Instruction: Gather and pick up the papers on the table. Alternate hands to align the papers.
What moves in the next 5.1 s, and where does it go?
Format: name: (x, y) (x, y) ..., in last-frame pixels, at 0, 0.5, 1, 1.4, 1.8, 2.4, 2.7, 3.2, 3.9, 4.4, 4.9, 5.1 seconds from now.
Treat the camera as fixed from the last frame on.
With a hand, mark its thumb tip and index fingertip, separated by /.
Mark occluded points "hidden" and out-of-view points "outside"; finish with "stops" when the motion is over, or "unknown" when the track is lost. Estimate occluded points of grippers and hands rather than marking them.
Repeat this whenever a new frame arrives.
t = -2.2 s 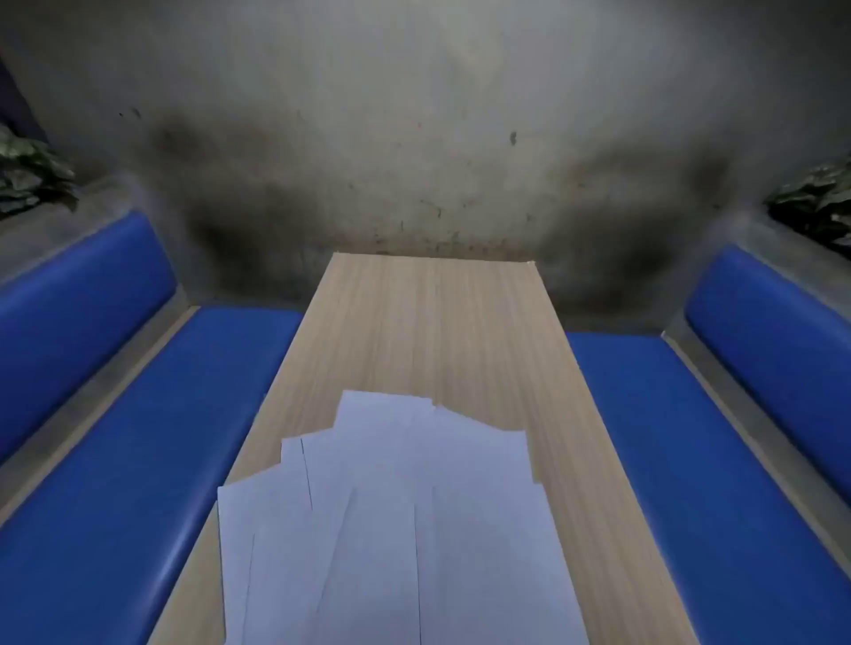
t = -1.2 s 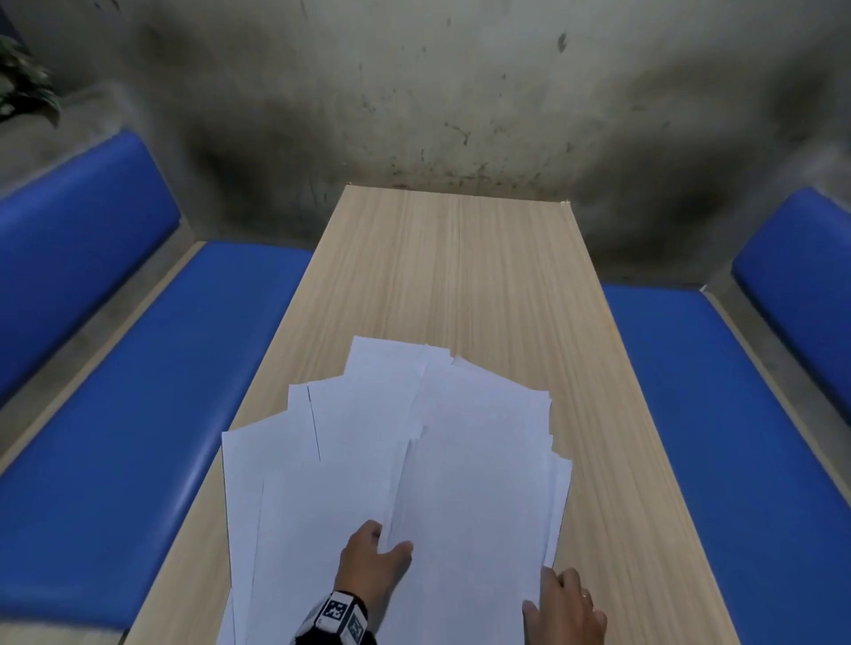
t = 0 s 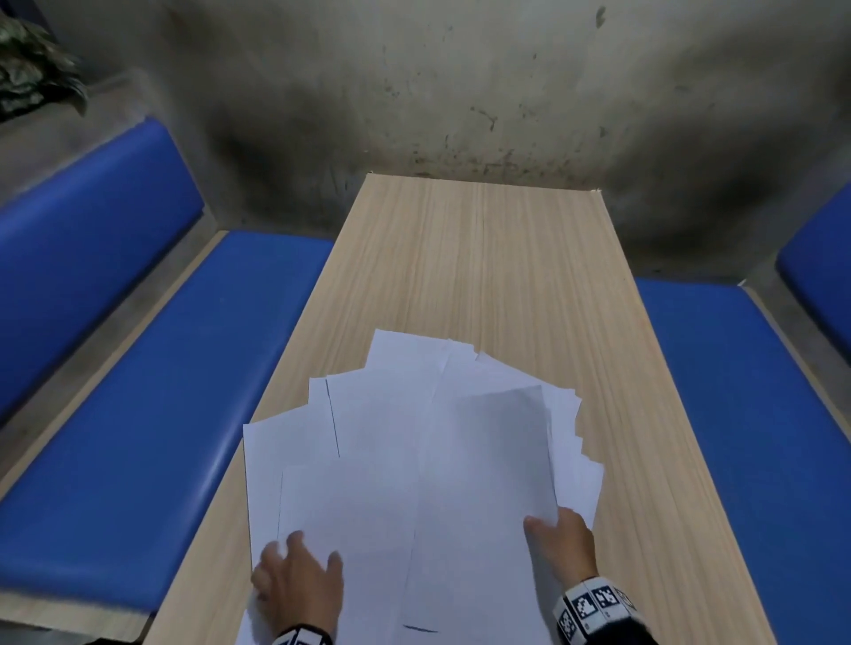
white paper sheets: (439, 503) (428, 501) (437, 494) (439, 495) (423, 498) (418, 503) (411, 498) (423, 478) (428, 469) (453, 497) (451, 502) (441, 498)
left hand: (339, 550)/(313, 537) (305, 560)/(298, 548) (334, 466)/(337, 473) (342, 460)/(345, 459) (286, 489)/(262, 488) (247, 478)/(244, 470) (239, 457)/(238, 476) (275, 409)/(283, 407) (364, 418)/(368, 401) (405, 461)/(412, 451) (376, 498)/(382, 485) (336, 472)/(343, 459)
right hand: (533, 523)/(526, 528) (525, 501)/(519, 490) (560, 521)/(553, 512) (560, 535)/(554, 531) (558, 532)/(553, 525) (555, 548)/(544, 541) (555, 562)/(543, 561) (555, 567)/(546, 564) (558, 575)/(550, 574) (550, 570)/(542, 570) (546, 571)/(535, 554) (565, 588)/(557, 578)

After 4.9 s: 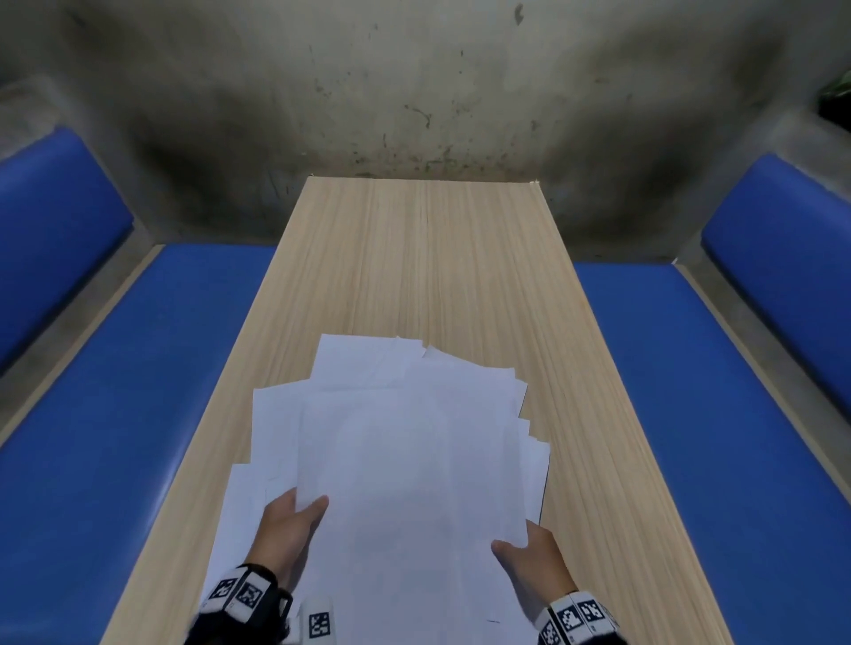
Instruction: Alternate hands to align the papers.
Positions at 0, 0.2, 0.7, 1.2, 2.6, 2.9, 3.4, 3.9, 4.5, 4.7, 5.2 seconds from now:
white paper sheets: (406, 499) (394, 496) (408, 493) (412, 508) (408, 504) (396, 506) (396, 500) (392, 500) (362, 441) (371, 459) (397, 523)
left hand: (323, 504)/(330, 490) (276, 483)/(285, 469) (346, 464)/(352, 456) (393, 520)/(397, 517) (316, 476)/(314, 473) (288, 489)/(267, 504) (265, 456)/(258, 472) (242, 454)/(241, 462) (235, 361)/(232, 372) (276, 424)/(279, 415) (342, 589)/(344, 577)
right hand: (498, 553)/(488, 539) (516, 568)/(507, 559) (511, 579)/(499, 568) (494, 570)/(484, 553) (502, 563)/(494, 558) (503, 562)/(492, 556) (502, 564)/(491, 556) (499, 569)/(491, 563) (498, 574)/(489, 563) (500, 577)/(487, 560) (481, 540)/(490, 548)

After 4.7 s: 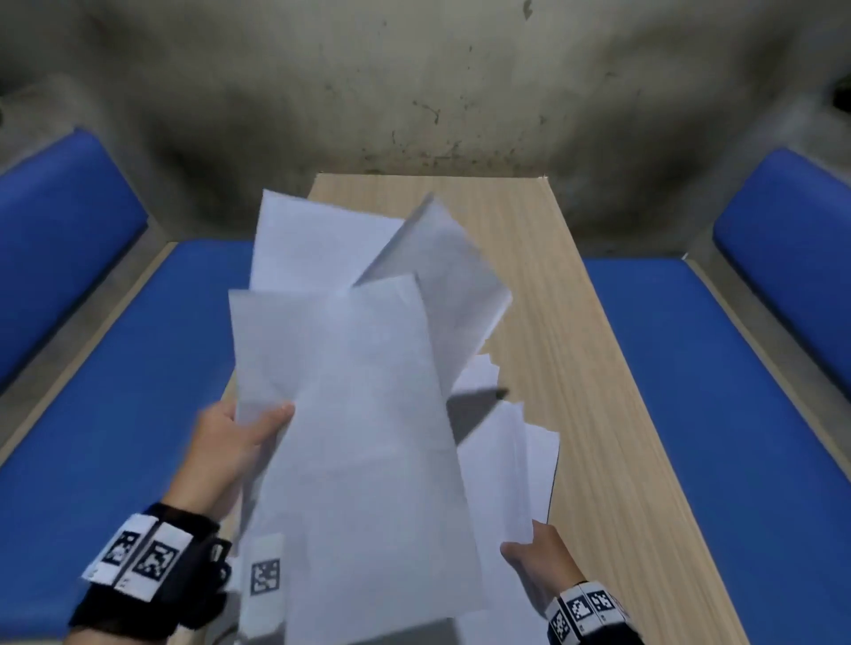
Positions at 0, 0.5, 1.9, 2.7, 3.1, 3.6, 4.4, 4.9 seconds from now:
white paper sheets: (383, 446) (409, 509) (422, 509) (422, 507) (418, 505) (413, 504) (406, 497) (395, 461)
left hand: (292, 408)/(295, 399) (356, 571)/(357, 560) (354, 516)/(325, 527) (366, 486)/(350, 473) (328, 494)/(324, 517) (314, 492)/(278, 477) (278, 480)/(273, 474) (246, 370)/(248, 377)
right hand: (509, 563)/(497, 547) (491, 526)/(500, 534) (512, 541)/(504, 544) (517, 553)/(509, 550) (519, 551)/(511, 552) (520, 550)/(514, 554) (518, 555)/(511, 553) (519, 553)/(509, 546)

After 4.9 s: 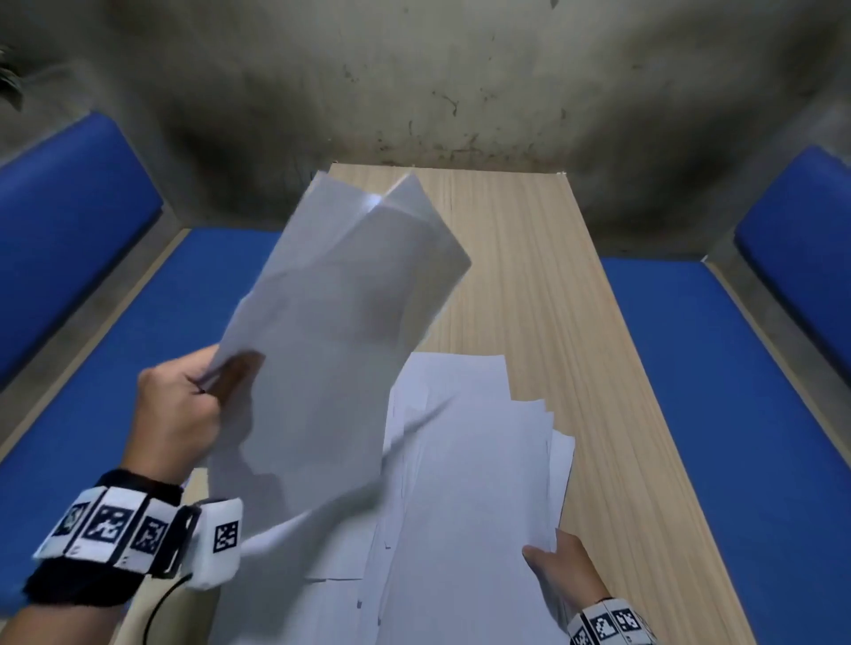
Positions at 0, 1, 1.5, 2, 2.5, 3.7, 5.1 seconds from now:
white paper sheets: (406, 459) (440, 512) (444, 516) (438, 510) (438, 512) (405, 453) (441, 523)
left hand: (260, 362)/(261, 370) (409, 504)/(393, 497) (396, 495)/(389, 496) (315, 521)/(337, 506) (333, 490)/(322, 499) (261, 383)/(265, 369) (374, 537)/(353, 522)
right hand: (528, 557)/(517, 549) (509, 531)/(515, 525) (537, 556)/(533, 545) (536, 553)/(536, 539) (537, 554)/(533, 539) (531, 563)/(529, 558) (535, 571)/(535, 557)

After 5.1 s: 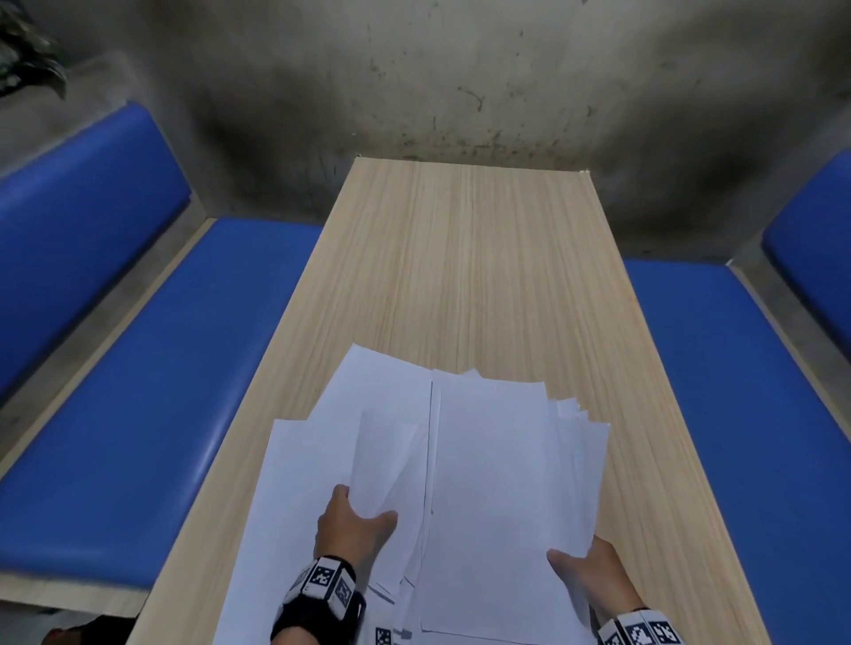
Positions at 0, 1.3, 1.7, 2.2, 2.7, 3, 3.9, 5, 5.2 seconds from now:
white paper sheets: (459, 508) (430, 465) (450, 493) (461, 510) (466, 507) (466, 511) (486, 504) (477, 494) (473, 495)
left hand: (393, 517)/(372, 503) (266, 410)/(272, 418) (373, 498)/(383, 471) (405, 464)/(411, 472) (422, 470)/(420, 501) (299, 554)/(238, 535) (369, 459)/(366, 446) (324, 448)/(313, 449) (301, 467)/(286, 454)
right hand: (549, 560)/(550, 546) (551, 547)/(547, 532) (552, 539)/(548, 528) (549, 544)/(545, 530) (547, 554)/(544, 535) (578, 568)/(574, 550) (583, 559)/(581, 547) (574, 548)/(568, 535) (560, 542)/(562, 530)

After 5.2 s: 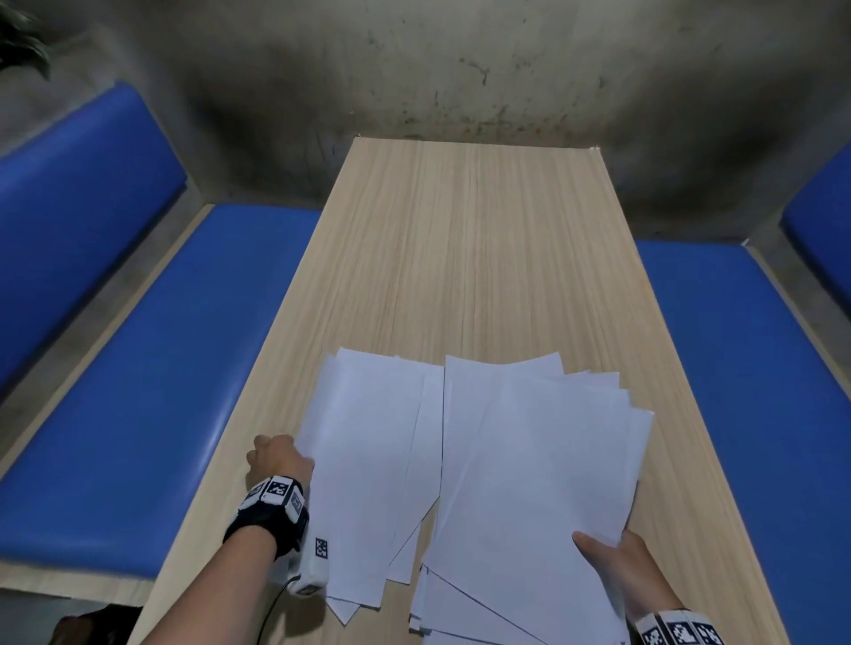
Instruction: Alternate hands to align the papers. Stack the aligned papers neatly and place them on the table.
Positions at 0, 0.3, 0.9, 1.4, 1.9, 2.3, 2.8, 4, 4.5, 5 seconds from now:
white paper sheets: (479, 489) (471, 491) (421, 421) (481, 501) (487, 471) (493, 356) (491, 375) (502, 394) (495, 393) (496, 401)
left hand: (302, 461)/(286, 448) (307, 467)/(293, 448) (304, 380)/(293, 371) (391, 482)/(381, 450) (423, 455)/(407, 441) (428, 375)/(406, 380) (425, 409)/(424, 391) (439, 411)/(430, 360) (458, 407)/(442, 385) (452, 409)/(433, 381)
right hand: (570, 539)/(571, 525) (565, 535)/(564, 523) (539, 526)/(529, 516) (543, 476)/(539, 497) (534, 525)/(531, 488) (541, 456)/(546, 441) (545, 450)/(569, 407) (713, 434)/(602, 371) (545, 441)/(555, 406) (565, 446)/(581, 396)

